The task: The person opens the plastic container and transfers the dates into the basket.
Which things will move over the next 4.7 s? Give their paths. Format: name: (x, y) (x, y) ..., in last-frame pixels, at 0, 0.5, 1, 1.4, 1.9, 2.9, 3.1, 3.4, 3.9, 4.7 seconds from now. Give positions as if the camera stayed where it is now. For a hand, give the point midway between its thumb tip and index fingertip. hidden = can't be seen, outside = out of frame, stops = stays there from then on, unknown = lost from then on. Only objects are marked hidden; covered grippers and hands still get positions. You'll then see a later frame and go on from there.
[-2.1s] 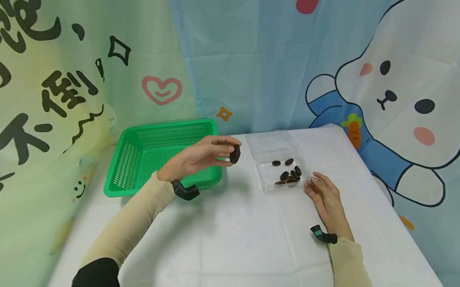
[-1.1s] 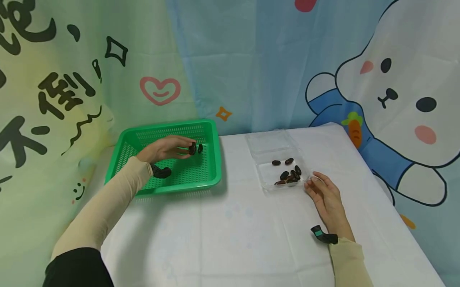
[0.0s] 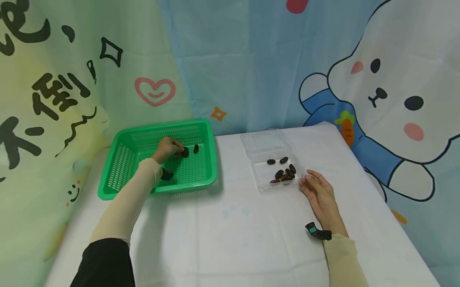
dark brown date: (279, 174) (279, 174) (279, 174) (279, 174) (279, 174) (279, 173) (280, 174) (280, 172) (280, 171) (278, 156)
left hand: (191, 149) (187, 145) (206, 138) (225, 146) (257, 164) (289, 172) (288, 173) (287, 172) (286, 172) (283, 155)

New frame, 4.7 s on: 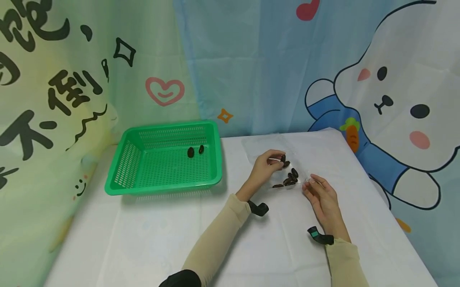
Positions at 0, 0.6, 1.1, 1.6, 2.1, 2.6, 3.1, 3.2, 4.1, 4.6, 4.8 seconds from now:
dark brown date: (283, 159) (279, 164) (254, 154) (222, 145) (191, 139) (184, 146) (183, 151) stops
left hand: (288, 158) (283, 160) (260, 152) (227, 143) (197, 137) (192, 143) (192, 148) (191, 149) (185, 148) (185, 137) (186, 137)

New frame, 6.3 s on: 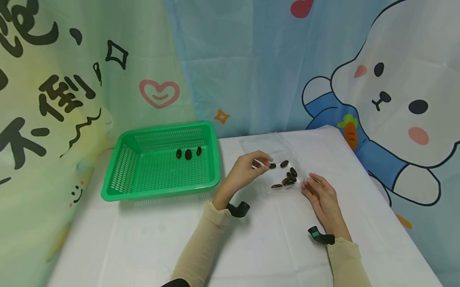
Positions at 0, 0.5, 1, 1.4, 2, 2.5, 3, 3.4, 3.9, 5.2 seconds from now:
dark brown date: (286, 180) (286, 180) (286, 180) (286, 179) (285, 180) (285, 170) (287, 145) (271, 138) (244, 134) (181, 147)
left hand: (275, 164) (288, 171) (296, 177) (291, 180) (289, 179) (293, 170) (289, 145) (274, 139) (247, 133) (188, 148)

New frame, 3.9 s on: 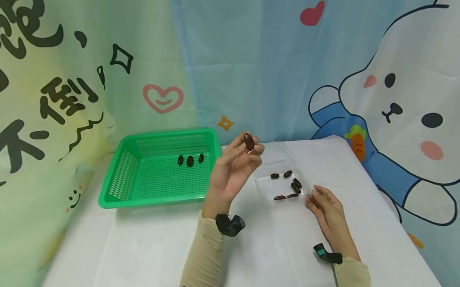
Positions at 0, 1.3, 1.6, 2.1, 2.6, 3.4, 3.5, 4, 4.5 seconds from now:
dark brown date: (249, 142) (183, 153) (175, 157) (172, 162) stops
left hand: (252, 142) (191, 154) (184, 156) (180, 161) (177, 160) (162, 139) (160, 136) (162, 134) (200, 150)

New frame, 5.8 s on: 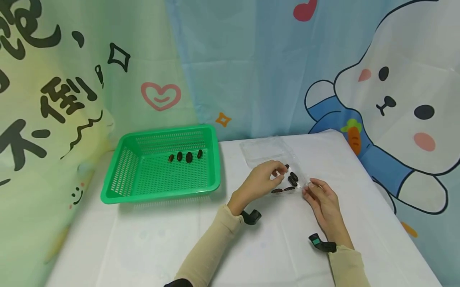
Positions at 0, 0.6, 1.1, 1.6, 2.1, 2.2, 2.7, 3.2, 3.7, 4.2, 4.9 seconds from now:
dark brown date: (293, 181) (293, 181) (290, 181) (290, 179) (282, 176) (282, 175) (251, 156) (206, 146) (207, 151) (199, 156) (197, 166)
left hand: (289, 172) (297, 179) (295, 182) (295, 179) (288, 177) (288, 175) (258, 158) (215, 145) (212, 151) (205, 155) (205, 164)

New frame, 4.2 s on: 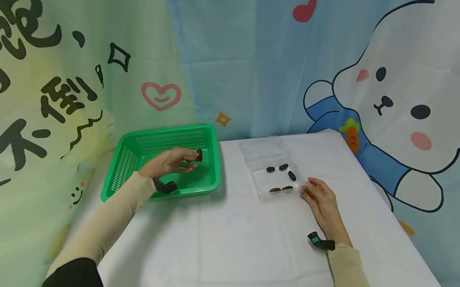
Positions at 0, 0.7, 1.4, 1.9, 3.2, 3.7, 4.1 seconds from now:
dark brown date: (199, 155) (197, 165) (200, 167) stops
left hand: (205, 155) (205, 164) (208, 166) (208, 167) (216, 151) (243, 161) (266, 175)

